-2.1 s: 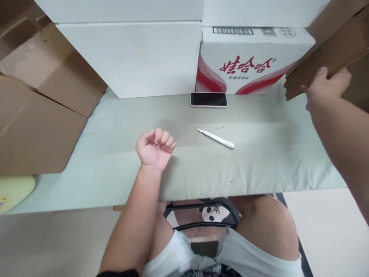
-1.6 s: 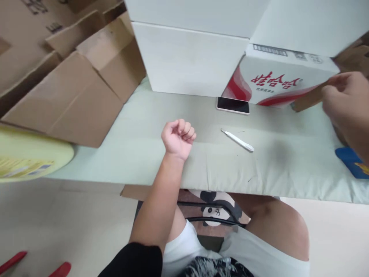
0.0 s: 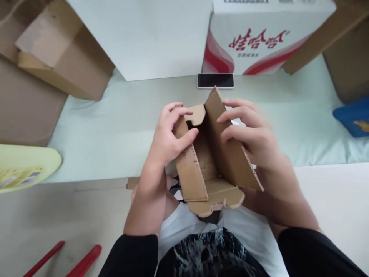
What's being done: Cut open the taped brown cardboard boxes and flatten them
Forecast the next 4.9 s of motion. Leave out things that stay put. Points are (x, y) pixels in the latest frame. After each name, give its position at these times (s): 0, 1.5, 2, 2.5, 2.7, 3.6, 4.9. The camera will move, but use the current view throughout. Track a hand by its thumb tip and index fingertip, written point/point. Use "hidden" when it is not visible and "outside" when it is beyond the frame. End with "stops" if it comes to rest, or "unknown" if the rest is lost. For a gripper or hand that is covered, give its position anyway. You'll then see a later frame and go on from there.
small taped brown cardboard box: (212, 158) (194, 130) (179, 111) (199, 101) (197, 110) stops
left hand: (197, 130)/(191, 117) (179, 114)/(176, 100) unknown
right hand: (224, 138)/(223, 147) (236, 112)/(224, 117) (232, 120)/(213, 118) (229, 133)/(218, 117) (227, 130)/(218, 117) (224, 127)/(217, 121) (222, 129)/(215, 122)

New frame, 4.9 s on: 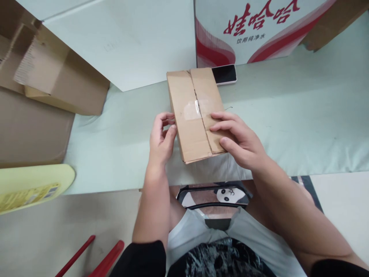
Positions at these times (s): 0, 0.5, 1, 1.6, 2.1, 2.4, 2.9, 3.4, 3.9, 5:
left hand: (176, 125)/(173, 117) (170, 128)/(171, 112) (179, 142)/(175, 109) (179, 139)/(176, 110) (178, 138)/(174, 110) (178, 138)/(174, 110) (178, 135)/(174, 110) (177, 135)/(174, 110) (177, 135)/(174, 110) (184, 147)/(176, 111)

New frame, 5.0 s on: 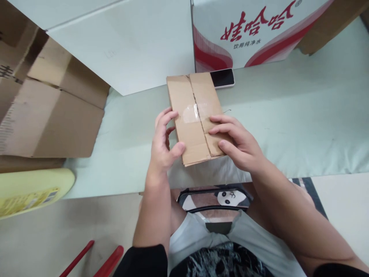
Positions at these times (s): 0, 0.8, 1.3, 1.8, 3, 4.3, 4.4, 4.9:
small taped brown cardboard box: (195, 119) (201, 121) (197, 142) (191, 136) (202, 128) (196, 119) (199, 119) (208, 120)
white utility knife: hidden hidden hidden hidden hidden (339, 126) (330, 130) (326, 121)
left hand: (183, 150)/(175, 115) (188, 181)/(183, 132) (128, 157)/(162, 126) unknown
right hand: (216, 144)/(209, 137) (226, 137)/(221, 107) (231, 137)/(231, 105) (232, 142)/(223, 107) (243, 141)/(228, 120) (338, 109)/(314, 113) (345, 108)/(300, 106) (271, 112)/(261, 122)

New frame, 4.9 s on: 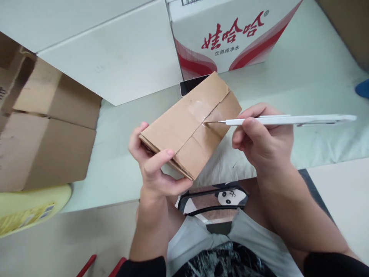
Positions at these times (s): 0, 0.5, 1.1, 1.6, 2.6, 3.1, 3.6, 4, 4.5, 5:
small taped brown cardboard box: (191, 125) (196, 126) (196, 126) (196, 127) (193, 123) (192, 124) (190, 122) (190, 121) (189, 120) (188, 119)
white utility knife: (285, 120) (283, 123) (283, 116) (281, 112) (279, 118) (278, 118) (288, 114) (292, 107) (264, 94) hidden
left hand: (191, 172)/(175, 157) (196, 173)/(179, 155) (195, 173)/(182, 155) (194, 173)/(181, 155) (190, 166)/(176, 149) (195, 171)/(174, 152) (195, 175)/(169, 152) (197, 177)/(166, 153) (197, 175)/(165, 149) (193, 172)/(164, 147)
right hand: (240, 115)/(237, 124) (258, 116)/(240, 116) (237, 116)/(237, 125) (236, 113)/(236, 123) (236, 114)/(236, 119) (231, 115)/(233, 120) (244, 110)/(246, 117) (250, 114)/(257, 124) (231, 123)/(236, 125) unknown

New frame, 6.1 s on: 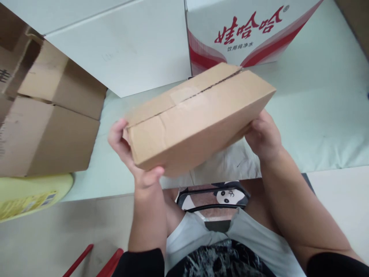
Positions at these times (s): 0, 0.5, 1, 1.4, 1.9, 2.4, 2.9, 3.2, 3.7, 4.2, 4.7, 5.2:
small taped brown cardboard box: (199, 119) (218, 147) (217, 165) (214, 165) (213, 164) (211, 160) (210, 160) (210, 160) (210, 160) (209, 161) (209, 160) (217, 162)
left hand: (164, 175)/(123, 126) (145, 134)/(171, 130) (157, 131)/(172, 118) (151, 131)/(174, 122) (150, 132)/(178, 128) (152, 131)/(177, 127) (150, 131)/(176, 128) (151, 131)/(177, 128) (152, 130)/(173, 122) (152, 129)/(174, 123) (152, 130)/(174, 123) (155, 132)/(180, 131)

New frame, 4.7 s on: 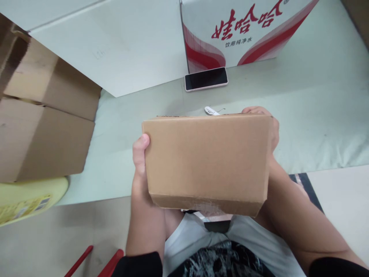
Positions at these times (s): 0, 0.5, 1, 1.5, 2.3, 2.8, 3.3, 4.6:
small taped brown cardboard box: (206, 163) (215, 165) (207, 150) (163, 119) (188, 131) (213, 132) (214, 134) (217, 133)
white utility knife: (212, 112) (212, 112) (212, 112) (225, 121) (335, 104) hidden hidden hidden
left hand: (145, 133)/(169, 124) (149, 135)/(176, 132) unknown
right hand: (255, 117)/(250, 128) (252, 112)/(237, 108) (257, 115)/(240, 115) (223, 131)/(222, 117) (291, 100)/(302, 109) (332, 97)/(331, 111) (293, 115)/(285, 114) (283, 107)/(275, 114)

